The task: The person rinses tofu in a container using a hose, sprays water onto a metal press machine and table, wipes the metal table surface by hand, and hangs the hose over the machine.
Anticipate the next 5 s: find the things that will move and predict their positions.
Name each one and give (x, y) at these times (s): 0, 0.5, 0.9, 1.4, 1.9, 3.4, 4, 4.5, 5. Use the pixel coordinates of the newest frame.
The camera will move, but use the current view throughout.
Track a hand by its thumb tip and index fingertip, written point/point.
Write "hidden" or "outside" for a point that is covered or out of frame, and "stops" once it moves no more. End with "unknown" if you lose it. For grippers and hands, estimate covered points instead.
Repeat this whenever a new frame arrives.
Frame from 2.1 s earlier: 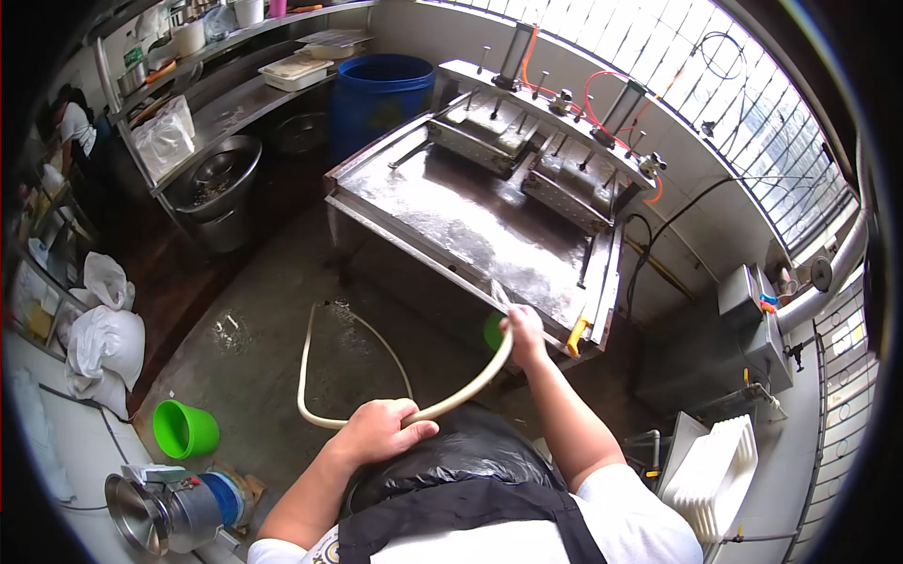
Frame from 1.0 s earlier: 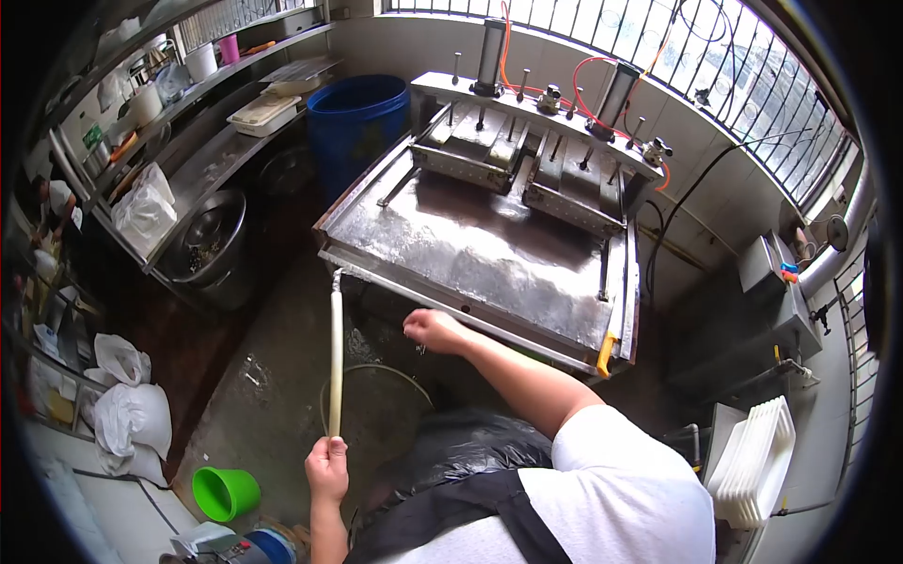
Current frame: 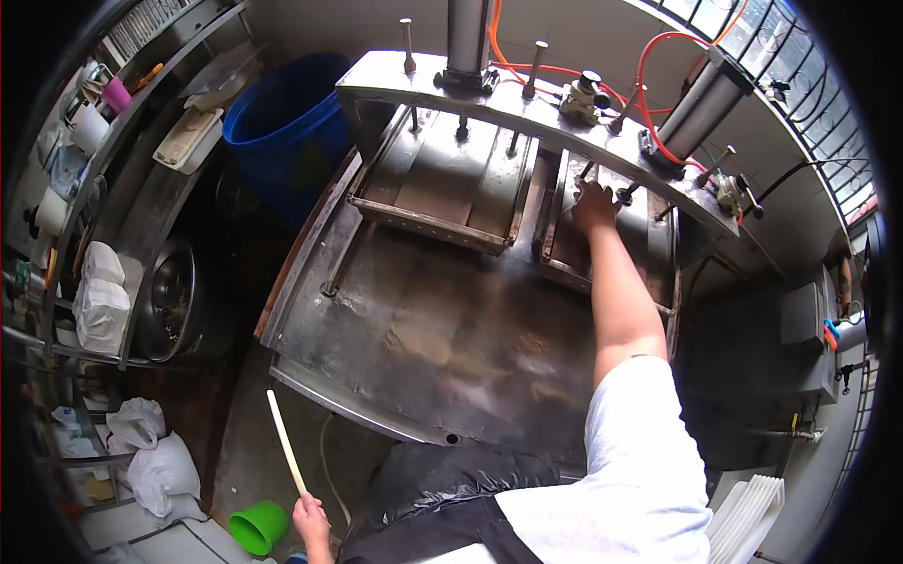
pale yellow water hose: (291, 458) (288, 449) (271, 461) (262, 485) (294, 528) (327, 485) (322, 477) (437, 554) (323, 466)
left hand: (301, 492)/(317, 504) (301, 487)/(316, 500) (285, 493)/(301, 504) (275, 526)/(284, 534) (287, 559)/outside (303, 511)/(297, 522) (298, 506)/(295, 519) (389, 557)/(364, 548) (296, 496)/(288, 506)
right hand: (581, 202)/(581, 187) (581, 206)/(581, 201) (496, 238)/(499, 231) (310, 407)/(310, 400) (299, 421)/(300, 415) (492, 423)/(502, 422) (519, 460)/(532, 459) (574, 471)/(589, 471) (515, 469)/(539, 466)

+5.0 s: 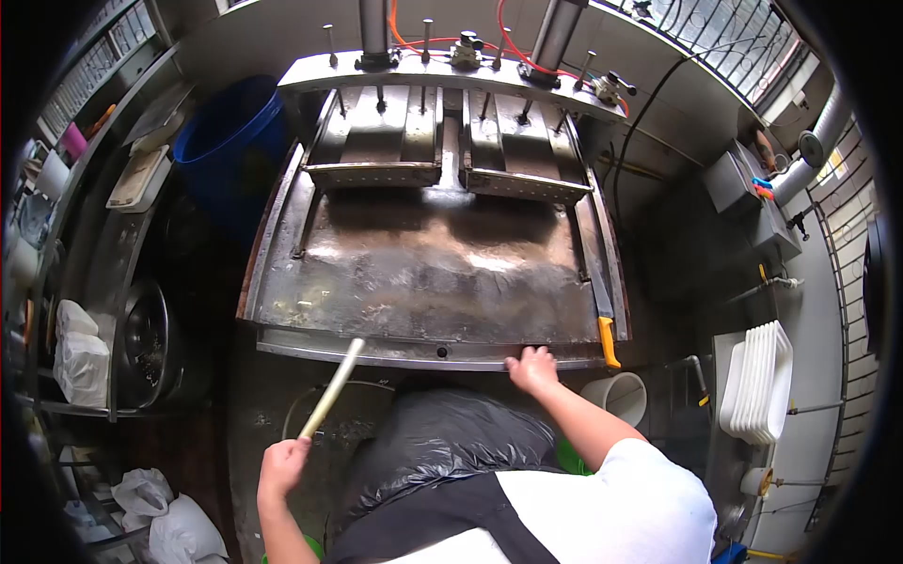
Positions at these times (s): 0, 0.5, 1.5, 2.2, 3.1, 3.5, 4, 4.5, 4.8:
pale yellow water hose: (327, 399) (376, 413) (326, 363) (310, 464) (263, 495) (242, 457) (192, 328) (174, 290) (139, 257)
left hand: (308, 438)/(303, 461) (346, 459)/(334, 479) (312, 405)/(314, 414) (304, 498)/(310, 496) (271, 527)/(283, 524) (273, 488)/(270, 488) (203, 405)/(206, 413) (188, 350)/(191, 357) (150, 285)/(157, 295)
right hand: (510, 361)/(531, 354) (398, 308)/(397, 314) (433, 341)/(429, 302) (346, 343)/(346, 339) (219, 432)/(221, 396) (172, 365)/(173, 334) (141, 277)/(146, 261) (196, 351)/(203, 337) (188, 354)/(200, 340)

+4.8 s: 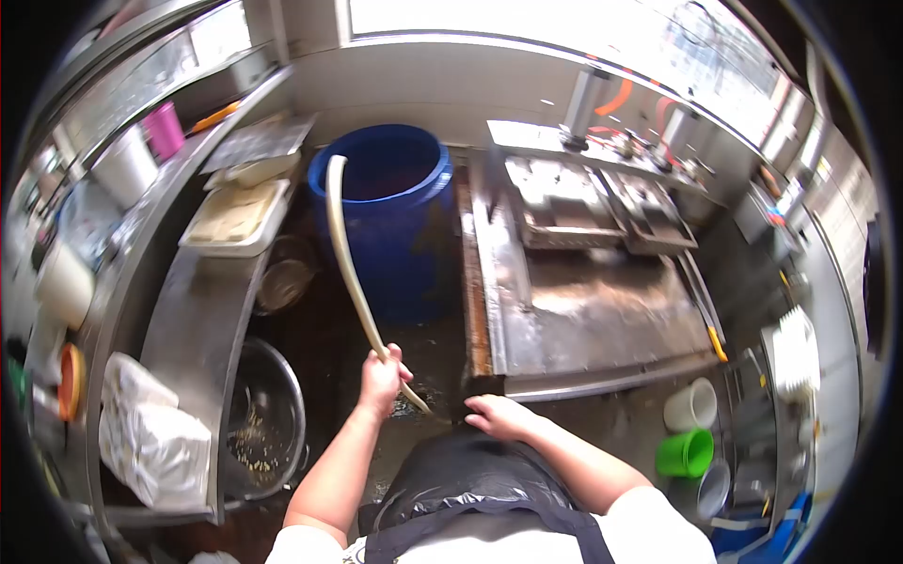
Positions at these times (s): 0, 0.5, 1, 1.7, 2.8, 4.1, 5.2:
pale yellow water hose: (361, 307) (432, 327) (429, 313) (514, 313) (643, 364) (713, 171) (653, 89)
left hand: (393, 343)/(399, 356) (368, 194)/(379, 221) (358, 178)/(384, 189) (548, 402)/(543, 402) (626, 272)/(619, 265) (504, 177)/(497, 172) (561, 105)/(545, 114)
right hand: (468, 419)/(469, 401) (483, 419)/(492, 411) (476, 423)/(479, 416) (528, 358)/(529, 349) (625, 456)/(653, 435) (823, 305)/(815, 307) (681, 226)/(680, 230)

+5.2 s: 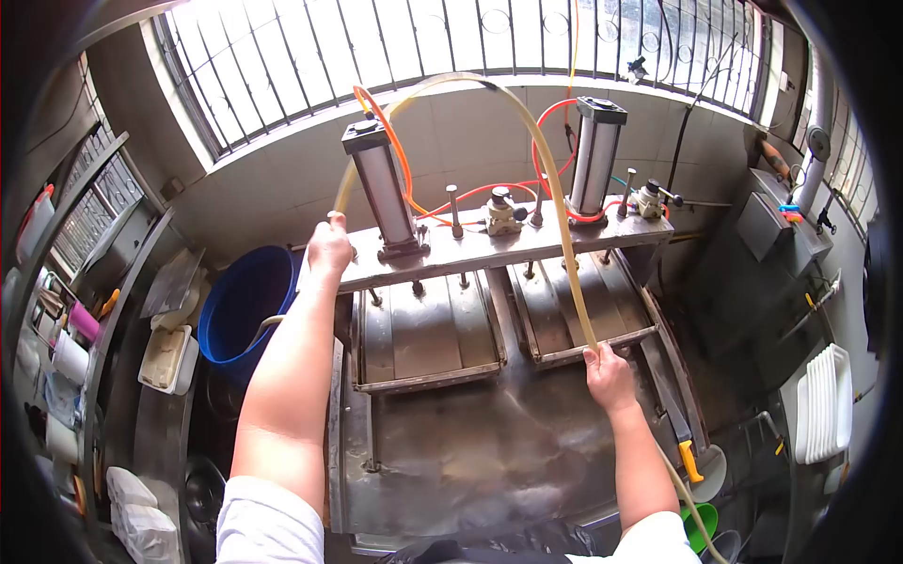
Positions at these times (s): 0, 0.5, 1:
pale yellow water hose: (515, 102) (530, 202) (330, 265)
left hand: (339, 217)/(332, 233) (310, 345)/(290, 337) outside
right hand: (590, 350)/(596, 352) (613, 371)/(627, 354) (403, 518)/(404, 514)

